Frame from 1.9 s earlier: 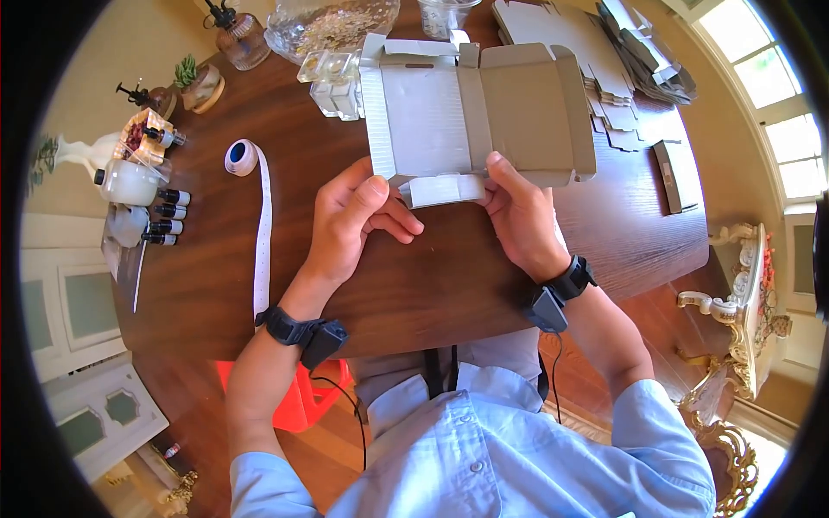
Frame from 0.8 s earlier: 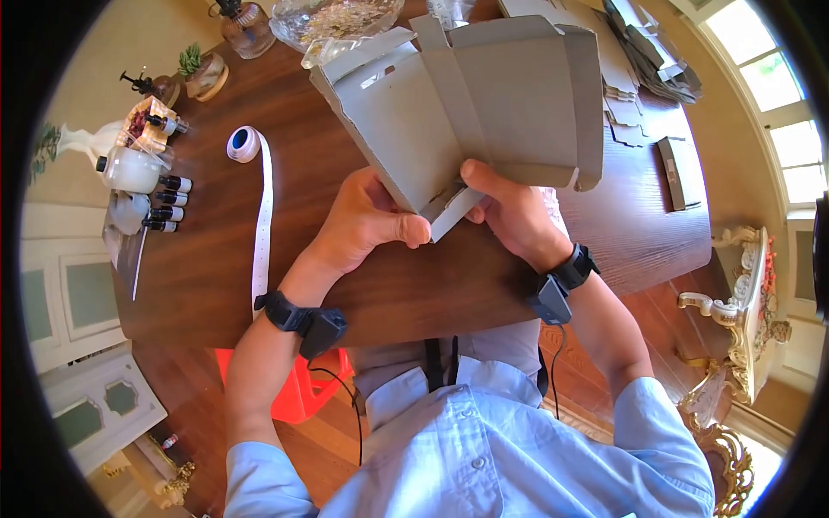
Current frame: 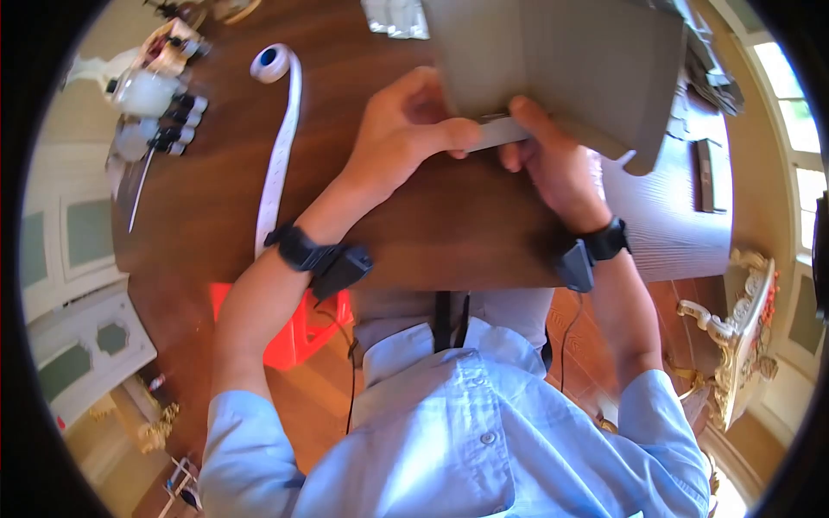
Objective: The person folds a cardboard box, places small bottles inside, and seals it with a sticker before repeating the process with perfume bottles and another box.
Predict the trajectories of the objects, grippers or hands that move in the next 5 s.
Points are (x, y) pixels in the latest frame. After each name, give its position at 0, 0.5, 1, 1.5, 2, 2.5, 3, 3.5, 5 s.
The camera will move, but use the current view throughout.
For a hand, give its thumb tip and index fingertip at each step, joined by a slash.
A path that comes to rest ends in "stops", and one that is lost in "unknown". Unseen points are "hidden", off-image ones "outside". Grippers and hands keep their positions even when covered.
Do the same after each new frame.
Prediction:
gray cardboard box: (512, 65) (524, 41) (520, 28) (527, 28) (529, 30) (546, 29) (518, 22) (523, 23) (492, 34)
left hand: (480, 133)/(472, 94) (457, 110)/(446, 99) (471, 106)/(468, 77) (482, 103)/(480, 74) (493, 108)/(495, 92) (495, 104)/(487, 86) (469, 83)/(468, 81) (478, 79)/(452, 45) (484, 98)/(481, 89)
right hand: (517, 101)/(507, 104) (515, 84)/(500, 87) (526, 62)/(500, 72) (531, 67)/(506, 94) (524, 75)/(508, 79) (528, 80)/(511, 78) (518, 57)/(493, 66) (523, 56)/(499, 65) (512, 62)/(505, 64)

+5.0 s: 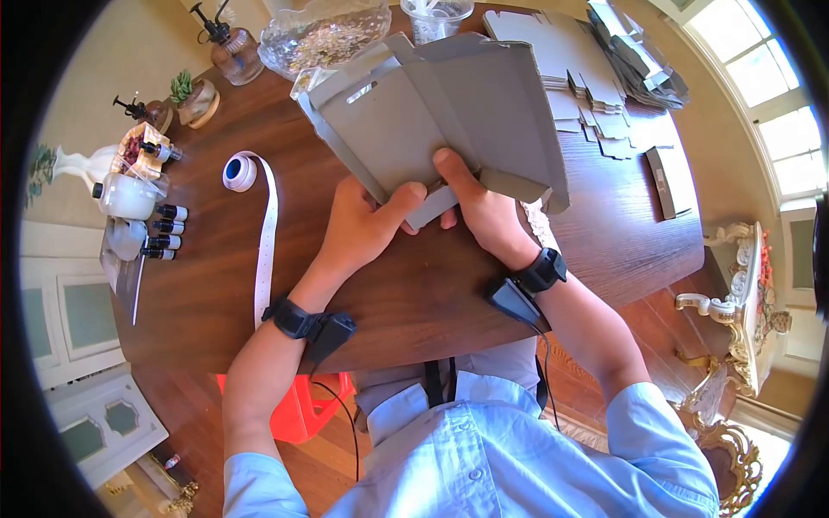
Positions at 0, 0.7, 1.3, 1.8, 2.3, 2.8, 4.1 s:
gray cardboard box: (417, 127) (401, 181) (369, 163) (373, 192) (395, 218) (446, 196) (467, 169)
left hand: (419, 192)/(417, 181) (435, 289)/(432, 232) (433, 239)/(432, 200) (437, 260)/(454, 224) (446, 256)/(441, 180) (372, 215)/(381, 134) (410, 202)/(399, 184)
right hand: (437, 153)/(435, 151) (430, 171)/(414, 157) (456, 157)/(424, 154) (437, 184)/(429, 196) (429, 196)/(420, 187) (485, 175)/(482, 154) (500, 138)/(514, 99)

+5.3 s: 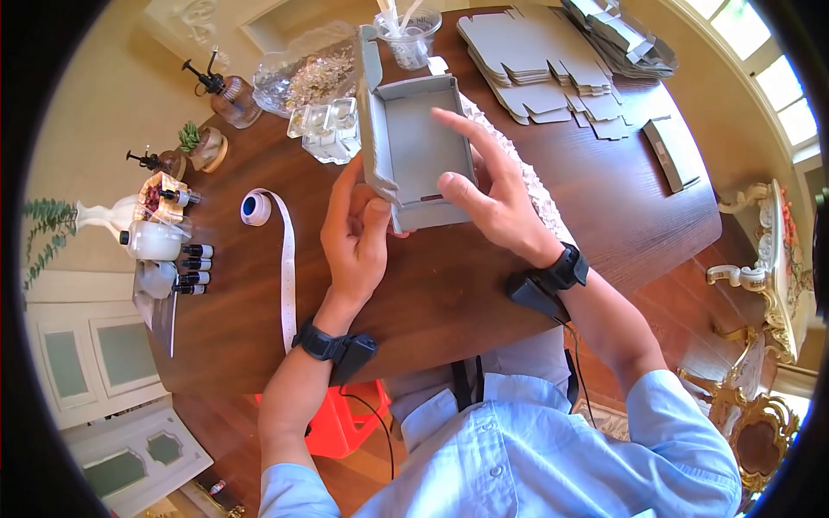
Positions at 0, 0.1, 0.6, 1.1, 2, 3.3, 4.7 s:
gray cardboard box: (417, 149) (421, 149) (412, 159) (409, 165) (400, 150) (418, 150) (418, 147)
left hand: (386, 200)/(364, 153) (388, 209)/(367, 155) (401, 208)/(364, 151) (394, 200)/(359, 155) (390, 206)/(364, 191) (411, 229)/(341, 145) (400, 227)/(356, 159)
right hand: (444, 179)/(444, 110) (447, 185)/(439, 121) (441, 215)/(428, 121) (439, 212)/(415, 145) (433, 196)/(435, 190) (434, 199)/(439, 200) (431, 194)/(421, 203)

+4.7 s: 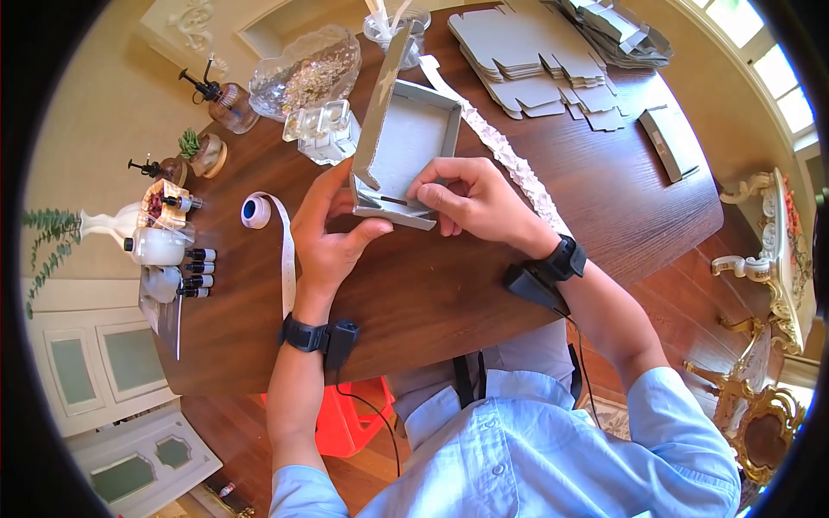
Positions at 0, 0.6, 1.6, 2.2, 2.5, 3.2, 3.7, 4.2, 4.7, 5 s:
gray cardboard box: (408, 145) (406, 146) (401, 143) (396, 140) (399, 138) (410, 135) (386, 155) (361, 170) (409, 185) (391, 181)
left hand: (393, 224)/(349, 160) (394, 224)/(360, 172) (389, 210)/(362, 176) (364, 195)/(359, 188) (363, 195)/(366, 193) (392, 205)/(377, 188) (389, 198)/(400, 200) (358, 189)/(379, 193) (384, 204)/(378, 190) (392, 202)/(395, 203)
right hand: (423, 191)/(414, 201) (419, 186)/(422, 198) (407, 224)/(425, 203) (414, 201)/(426, 199) (420, 187)/(426, 195) (434, 164)/(426, 168) (416, 193)/(414, 188) (428, 196)/(431, 154) (415, 209)/(401, 199) (422, 207)/(405, 193)

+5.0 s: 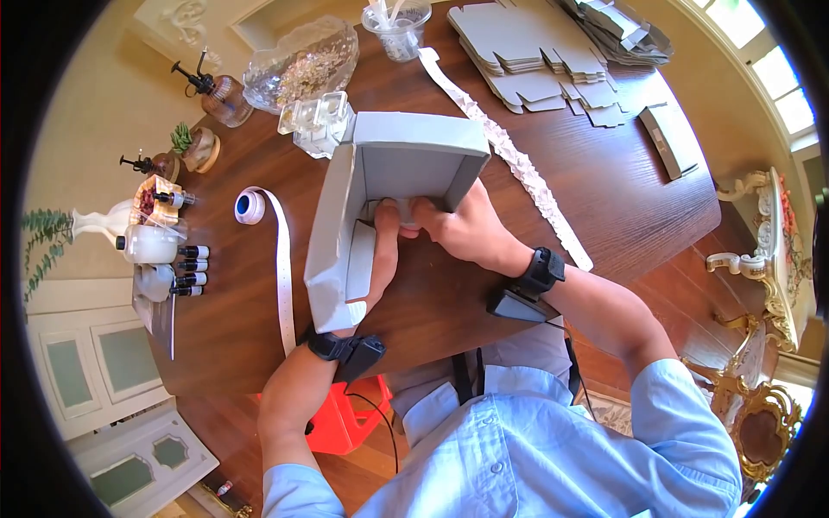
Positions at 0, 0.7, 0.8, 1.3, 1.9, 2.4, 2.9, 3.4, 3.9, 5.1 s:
gray cardboard box: (391, 175) (384, 170) (383, 172) (347, 164) (342, 163) (350, 162) (364, 134) (392, 145) (417, 162) (431, 168)
left hand: (392, 197)/(395, 198) (381, 198)/(398, 214) (376, 196)/(395, 215) (352, 187)/(375, 219) (351, 187)/(363, 218) (359, 188)/(373, 209) (377, 195)/(396, 195) (391, 204)/(397, 199) (374, 195)/(374, 178) (306, 231)/(308, 224)
right hand: (423, 202)/(405, 187) (417, 208)/(401, 203) (418, 210)/(398, 202) (421, 214)/(392, 185) (402, 223)/(384, 208) (406, 212)/(390, 204) (417, 192)/(403, 197) (440, 163)/(424, 149) (457, 160)/(440, 128) (457, 135)/(456, 139)

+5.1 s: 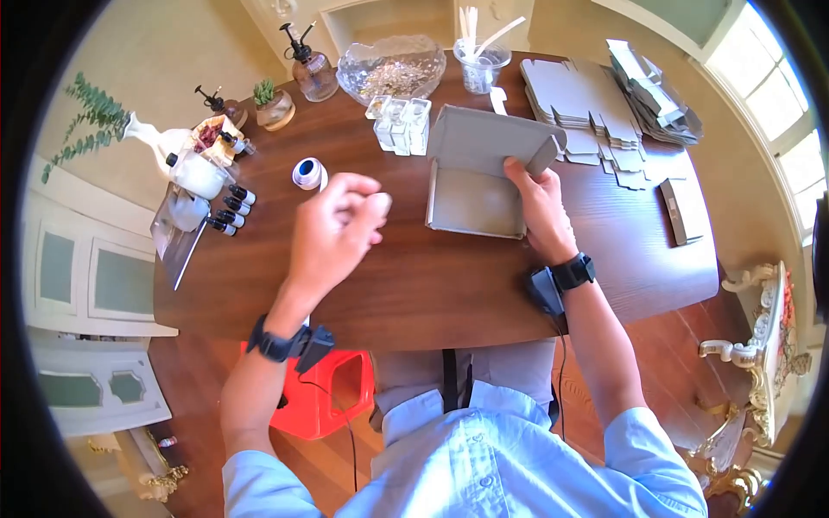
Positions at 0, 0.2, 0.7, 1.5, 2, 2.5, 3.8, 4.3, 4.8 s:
gray cardboard box: (482, 184) (474, 195) (464, 200) (457, 205) (451, 213) (464, 193) (447, 219) (448, 218) (448, 228)
bunch of small dropper bottles: (225, 223) (224, 223) (222, 223) (251, 241) (466, 236) (474, 218) (447, 236) stops
left hand: (378, 194)/(377, 192) (257, 197)/(257, 196) (222, 224)/(210, 208) (254, 236)/(258, 226) (471, 227)/(460, 223) (463, 228)/(458, 191) (447, 234)/(432, 223) (387, 189)/(377, 177) (401, 179)/(405, 174)
right hand: (510, 161)/(507, 167) (495, 167)/(494, 169) (485, 173)/(488, 182) (482, 180)/(480, 186) (477, 187)/(474, 185) (479, 181)/(477, 176) (473, 193)/(472, 186) (482, 188)/(480, 175) (499, 190)/(494, 190)

